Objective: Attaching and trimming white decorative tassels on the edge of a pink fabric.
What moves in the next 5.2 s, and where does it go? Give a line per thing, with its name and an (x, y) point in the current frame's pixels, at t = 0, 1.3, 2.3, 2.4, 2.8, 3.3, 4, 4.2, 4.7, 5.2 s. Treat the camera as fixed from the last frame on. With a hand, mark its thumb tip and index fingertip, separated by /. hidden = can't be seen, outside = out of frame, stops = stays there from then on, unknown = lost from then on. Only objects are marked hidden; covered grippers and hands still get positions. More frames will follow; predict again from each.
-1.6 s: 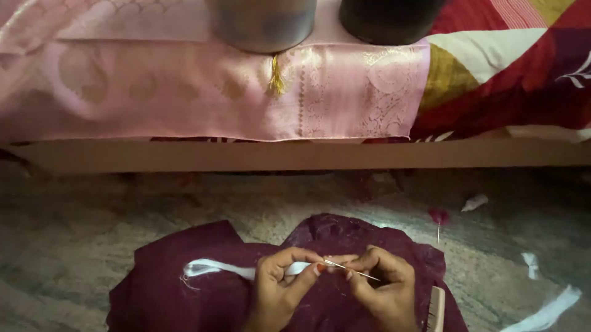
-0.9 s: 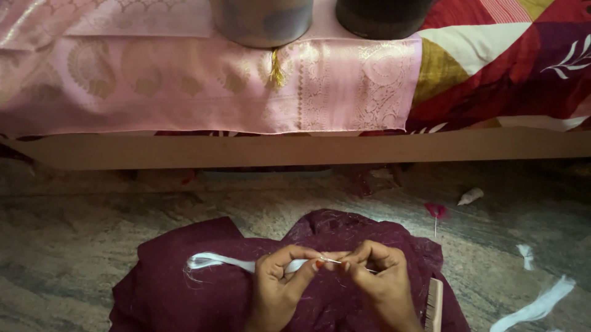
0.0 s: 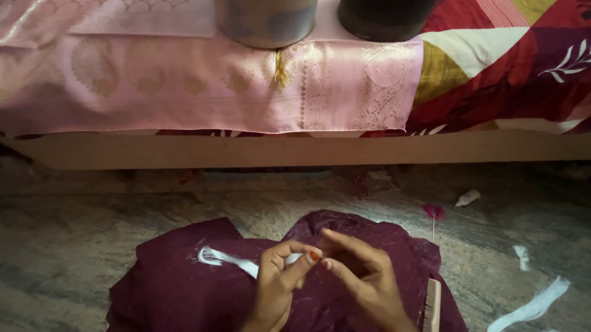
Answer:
white thread bundle: (246, 266) (249, 264) (252, 265) (253, 265) (259, 268) (263, 262) (338, 245) (336, 242) (386, 203) (423, 230)
thin metal needle: hidden hidden hidden hidden (337, 257) (347, 267) (372, 211) (389, 199) (429, 183) (438, 193)
left hand: (313, 254)/(318, 259) (322, 258)/(324, 251) (331, 275)/(326, 261) (331, 269)/(323, 261) (330, 248)/(333, 249) (336, 260)/(338, 257) (307, 289)/(314, 291) (290, 297)/(294, 301) (317, 246)/(316, 230) (424, 206)/(432, 199)
right hand: (328, 263)/(325, 235) (336, 253)/(331, 256) (335, 256)/(332, 261) (339, 252)/(336, 256) (345, 266)/(336, 270) (355, 274)/(351, 265) (381, 219)/(376, 218) (396, 205)/(393, 205) (443, 184)/(442, 180) (447, 184)/(444, 185)

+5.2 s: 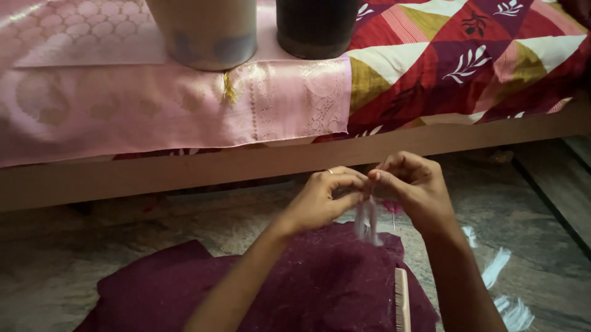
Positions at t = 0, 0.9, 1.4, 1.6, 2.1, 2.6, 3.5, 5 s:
white thread bundle: (367, 217) (360, 215) (377, 201) (380, 217) (353, 258) (346, 258) (338, 260) (321, 271)
thin metal needle: (373, 183) (376, 169) (404, 169) hidden hidden hidden hidden hidden
beige comb: (402, 301) (402, 301) (389, 306) (403, 304) (360, 250) (342, 248) (339, 236) (392, 225)
left hand: (365, 196)/(371, 190) (375, 189)/(382, 186) (397, 177)/(403, 174) (374, 232)/(379, 234) (330, 278)/(336, 277) (314, 277)/(319, 277) (296, 285)/(301, 284) (275, 287)/(278, 276)
right hand: (378, 174)/(377, 176) (382, 173)/(383, 176) (387, 331)/(396, 317) (398, 317)/(407, 310) (383, 279)/(376, 267) (376, 273)/(362, 255) (366, 261)/(355, 249) (396, 255)/(400, 237)

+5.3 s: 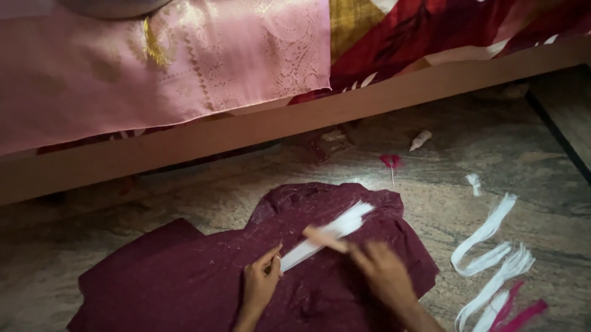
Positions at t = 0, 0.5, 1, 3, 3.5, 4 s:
white thread bundle: (325, 237) (331, 233) (339, 235) hidden hidden (354, 243)
beige comb: (330, 242) (332, 314) hidden hidden hidden hidden
left hand: (277, 259)/(279, 246) (283, 241)/(285, 236) (328, 204)/(342, 192) (382, 197)/(387, 193) unknown
right hand: (368, 267)/(347, 245) (361, 294)/(355, 284) (355, 194)/(343, 188) unknown

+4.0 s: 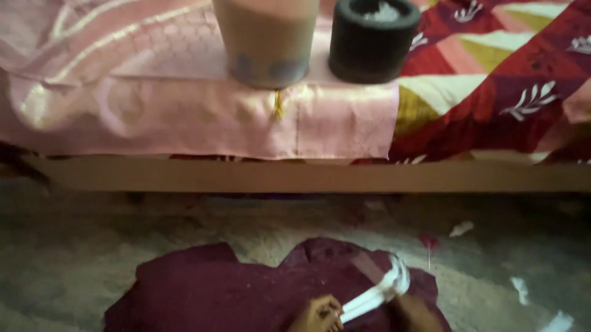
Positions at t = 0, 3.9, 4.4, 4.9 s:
white thread bundle: (371, 297) (352, 292) stops
left hand: (336, 312)/(339, 313) (190, 181)/(204, 109) (309, 243)/(313, 236) (298, 279)/(301, 272)

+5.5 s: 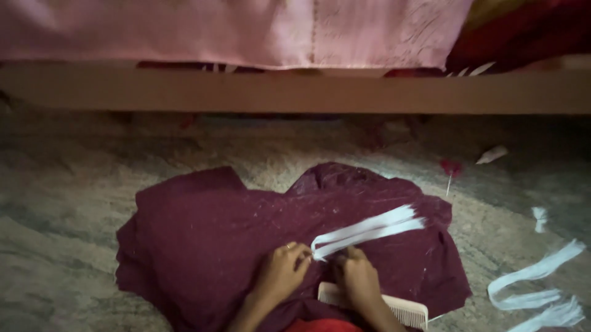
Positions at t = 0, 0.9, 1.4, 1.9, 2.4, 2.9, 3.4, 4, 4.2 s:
white thread bundle: (364, 232) (360, 235) (359, 216) (374, 210) (420, 163) (423, 140) (416, 141) (405, 143) (409, 143)
thin metal needle: hidden hidden hidden hidden (425, 116) (434, 103) (431, 107) (431, 99) (430, 99)
clear plastic storage box: (270, 119) (275, 129) (278, 134) (294, 147) (300, 151) stops
left hand: (307, 258)/(308, 253) (331, 145)/(332, 139) (322, 155)/(324, 148) (344, 161)/(345, 150) (418, 94)/(416, 100) (428, 101)/(427, 103) (432, 99)/(434, 95) (429, 97)/(431, 101) (431, 96)/(431, 100)
right hand: (337, 266)/(338, 259) (358, 219)/(347, 207) (372, 215)/(370, 207) (387, 188)/(383, 176) (431, 123)/(430, 115) (440, 109)/(439, 100) (436, 113)/(435, 106) (429, 110)/(429, 100) (431, 110)/(430, 101)

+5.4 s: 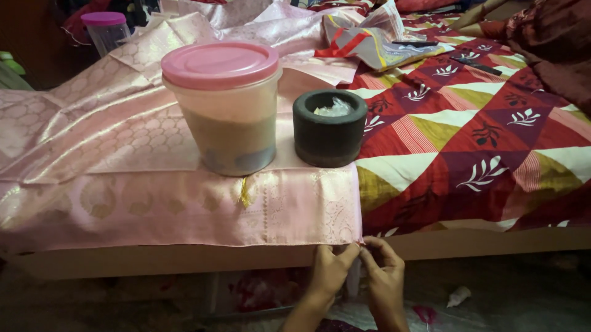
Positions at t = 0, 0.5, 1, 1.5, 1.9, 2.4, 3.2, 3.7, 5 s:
right hand: (360, 249)/(358, 242) (360, 247)/(358, 244) (359, 249)/(356, 245) (385, 313)/(387, 306) (381, 297)/(382, 284) (376, 242)/(371, 233) (373, 241)/(368, 230) (369, 239)/(366, 225) (371, 235)/(368, 226)

